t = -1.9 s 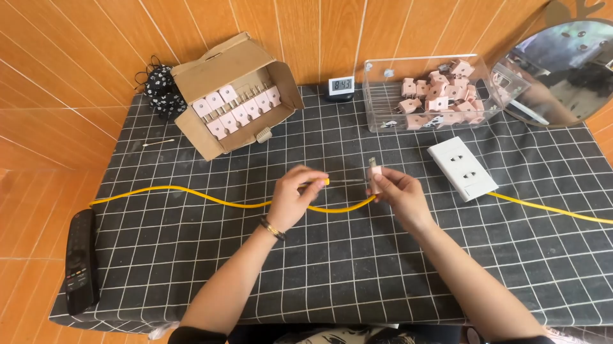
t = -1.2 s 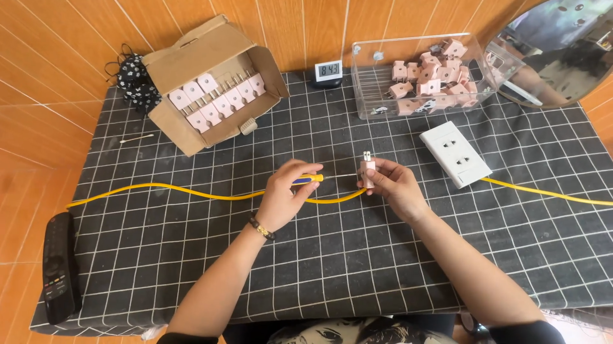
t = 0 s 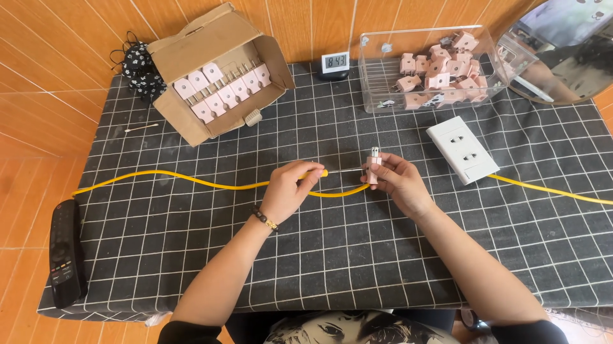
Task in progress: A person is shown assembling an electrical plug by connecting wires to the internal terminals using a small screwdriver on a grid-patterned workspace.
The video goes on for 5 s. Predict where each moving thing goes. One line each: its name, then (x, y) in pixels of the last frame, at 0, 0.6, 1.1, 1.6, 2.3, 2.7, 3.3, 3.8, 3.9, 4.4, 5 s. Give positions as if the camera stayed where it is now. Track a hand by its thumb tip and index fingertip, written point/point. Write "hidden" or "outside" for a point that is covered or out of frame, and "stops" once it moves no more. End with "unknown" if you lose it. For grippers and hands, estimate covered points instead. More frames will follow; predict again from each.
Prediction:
yellow-handled screwdriver: (324, 173) (328, 177) (336, 208) (335, 207) (329, 186) (326, 174) (332, 180) (328, 176) (328, 174) (323, 178) (340, 208)
pink plug body: (374, 169) (371, 167) (372, 159) (396, 158) hidden hidden (409, 160) stops
pink plug cover half: hidden (383, 173) (385, 170) (390, 159) hidden hidden (393, 157) stops
metal plug prong: hidden (392, 157) (384, 154) (376, 151) (385, 154) (382, 156) (380, 159) (379, 159) (379, 158) (377, 161) (384, 154)
metal plug prong: hidden (383, 154) (378, 152) (374, 150) (372, 154) hidden hidden hidden hidden hidden (372, 161)
left hand: (320, 170)/(323, 166) (326, 177)/(334, 167) (339, 200)/(341, 192) (338, 198)/(339, 190) (336, 194)/(335, 163) (326, 180)/(334, 167) (326, 182)/(334, 174) (330, 182)/(334, 168) (327, 177)/(333, 168) (317, 170)/(321, 172) (332, 205)/(339, 198)
right hand: (370, 165)/(366, 155) (375, 160)/(366, 160) (395, 146)/(367, 153) (390, 165)/(401, 150) (384, 159)/(380, 153) (385, 158)/(379, 156) (380, 161)/(377, 159) (378, 161)/(376, 159) (378, 161)/(376, 158) (375, 163)/(373, 161) (385, 155)/(381, 155)

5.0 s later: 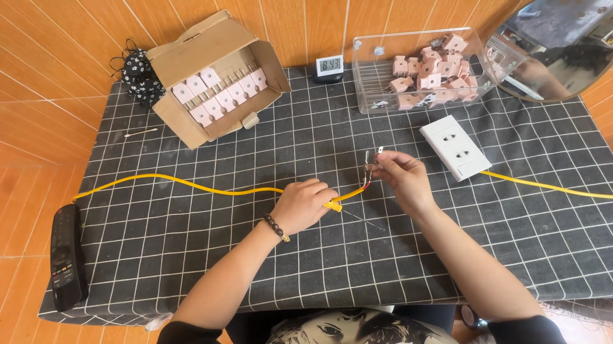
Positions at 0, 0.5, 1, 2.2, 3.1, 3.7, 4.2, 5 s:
yellow-handled screwdriver: (337, 207) (336, 196) (318, 174) (321, 173) (329, 205) (310, 173) (332, 216) (331, 215)
yellow cable with stripped end: (220, 192) (220, 193) (218, 197) (220, 191) (219, 191) (200, 175) (195, 170) (195, 170)
metal plug prong: (378, 154) (370, 170) (370, 175) (371, 171) (375, 161) (363, 171) (346, 203) (346, 201)
left hand: (329, 205)/(335, 198) (344, 207)/(342, 181) (317, 179)/(323, 169) (319, 176)/(325, 165) (328, 200)/(330, 194) (309, 171)/(302, 163) (326, 197)/(344, 192) (328, 199)/(339, 195)
right hand: (379, 155)/(376, 155) (373, 164)/(367, 161) (375, 164)/(368, 161) (371, 161)/(369, 158) (381, 156)/(376, 156) (368, 168)/(365, 167) (343, 203)/(339, 194) (404, 174)/(397, 152)

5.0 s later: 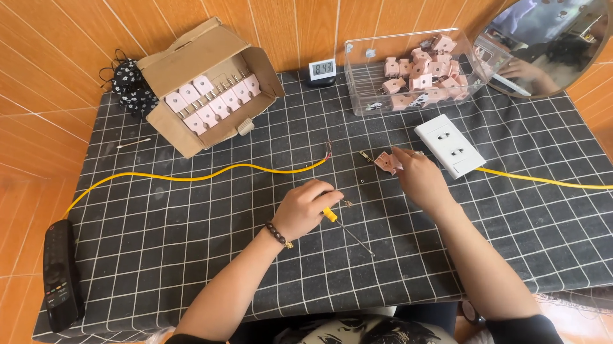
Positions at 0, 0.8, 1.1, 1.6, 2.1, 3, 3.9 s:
yellow-handled screwdriver: (332, 217) (321, 226) (323, 227) (326, 221) (330, 178) (330, 180) (331, 183)
pink plug body: (397, 161) (351, 203) (351, 201) (351, 197) (376, 168) stops
metal plug prong: (347, 203) (345, 199) (347, 199) (344, 197) (369, 161) hidden hidden
left hand: (328, 202)/(340, 197) (336, 198)/(340, 194) (334, 202)/(341, 198) (330, 197)/(339, 190) (325, 185)/(329, 171) (326, 187)/(334, 182) (329, 190)/(334, 189)
right hand: (402, 173)/(394, 152) (345, 206)/(339, 212) (343, 208)/(338, 211) (345, 203)/(340, 202) (365, 172)/(366, 179) (366, 172)/(367, 173) (368, 177)/(373, 180)

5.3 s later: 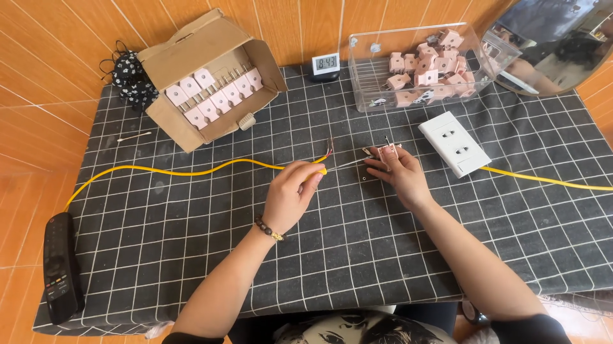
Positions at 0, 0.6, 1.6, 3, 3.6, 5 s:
yellow-handled screwdriver: (322, 172) (319, 188) (322, 212) (326, 176) (331, 173) (336, 180)
pink plug body: (387, 153) (374, 172) (354, 202) (379, 162) stops
metal plug prong: (368, 151) (339, 168) (344, 196) (370, 158) (366, 155) (367, 154)
left hand: (321, 176)/(325, 166) (324, 181)/(329, 163) (338, 195)/(344, 193) (325, 182)/(328, 176) (328, 184)/(329, 174) (327, 186)/(335, 178)
right hand: (387, 146)/(377, 151) (375, 158)/(361, 170) (347, 195)/(343, 209) (369, 163)/(364, 164) (367, 168)/(365, 170) (368, 167)/(369, 175)

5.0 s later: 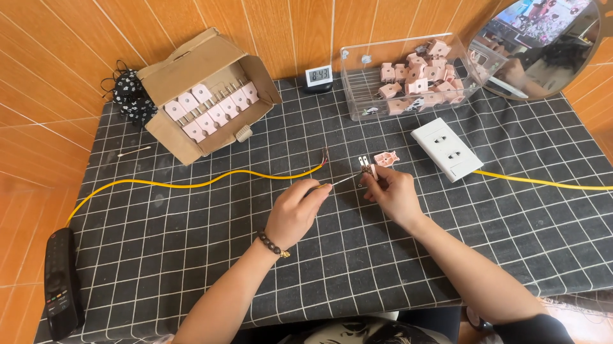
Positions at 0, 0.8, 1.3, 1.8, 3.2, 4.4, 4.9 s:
yellow-handled screwdriver: (325, 188) (313, 188) (304, 193) stops
pink plug body: (373, 172) (391, 156) (371, 172) (356, 199) (345, 201) (354, 187) (360, 183)
pink plug cover half: (385, 160) (382, 163) (367, 181) (345, 204) (340, 201) hidden hidden
left hand: (324, 194)/(331, 187) (312, 192)/(312, 183) (331, 203)/(341, 183) (341, 216)/(350, 193) (344, 217)/(342, 194) (330, 202)/(331, 195) (341, 214)/(350, 201)
right hand: (364, 174)/(364, 182) (386, 154)/(382, 152) (373, 169)/(357, 173) (355, 190)/(344, 198) (334, 207)/(330, 194) (350, 191)/(346, 185) (355, 181)/(352, 178)

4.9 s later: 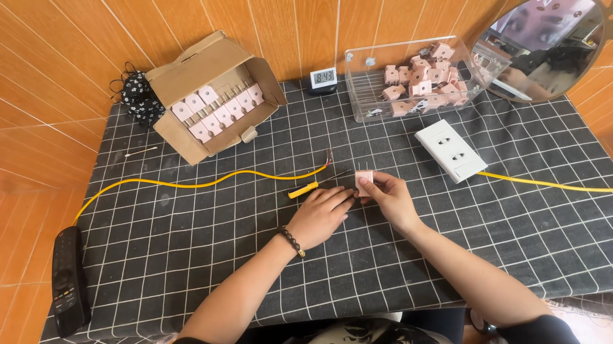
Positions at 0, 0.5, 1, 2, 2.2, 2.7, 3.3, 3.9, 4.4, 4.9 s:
pink plug body: (364, 183) (363, 183) (357, 184) (342, 196) (338, 192) (334, 190) (333, 189) (333, 189) (335, 190) (344, 203)
left hand: (345, 213)/(354, 200) (332, 209)/(334, 204) (331, 207)/(329, 202) (341, 199)/(330, 173) (338, 194)/(324, 167) (334, 191)/(323, 168) (334, 189)/(324, 169) (335, 189)/(324, 170) (336, 190)/(326, 170) (345, 204)/(341, 180)
right hand: (359, 180)/(356, 177) (358, 181)/(355, 177) (355, 190)/(351, 181) (341, 208)/(340, 202) (343, 206)/(341, 197) (348, 209)/(346, 207) (339, 220)/(336, 207) (342, 212)/(341, 209) (351, 202)/(350, 201) (348, 197)/(341, 200)

